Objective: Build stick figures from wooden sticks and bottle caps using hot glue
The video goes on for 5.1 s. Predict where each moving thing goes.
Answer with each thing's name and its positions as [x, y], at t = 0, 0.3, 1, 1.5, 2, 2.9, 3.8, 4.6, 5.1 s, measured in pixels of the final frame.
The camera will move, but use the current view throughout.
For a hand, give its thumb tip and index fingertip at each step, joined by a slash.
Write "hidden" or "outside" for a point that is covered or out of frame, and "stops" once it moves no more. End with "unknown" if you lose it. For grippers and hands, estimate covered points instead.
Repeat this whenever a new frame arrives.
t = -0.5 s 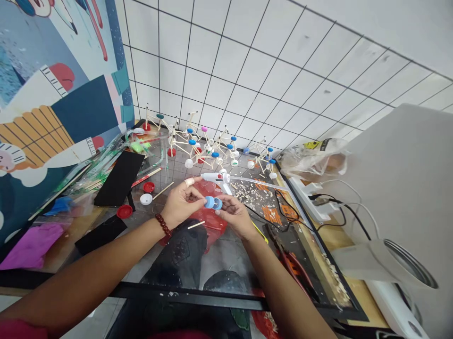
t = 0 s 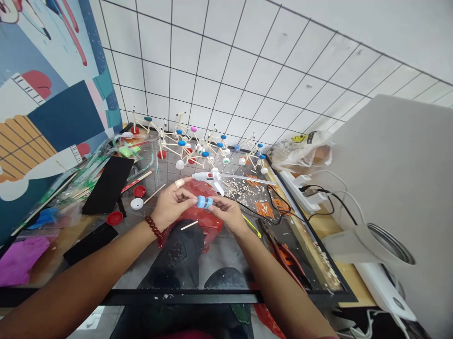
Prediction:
left hand: [199, 200]/[193, 178] [199, 199]/[191, 182] [201, 200]/[193, 179] [201, 206]/[197, 180] [205, 209]/[198, 180] [205, 207]/[196, 185] [204, 209]/[201, 192] [202, 206]/[200, 189] [203, 208]/[200, 188]

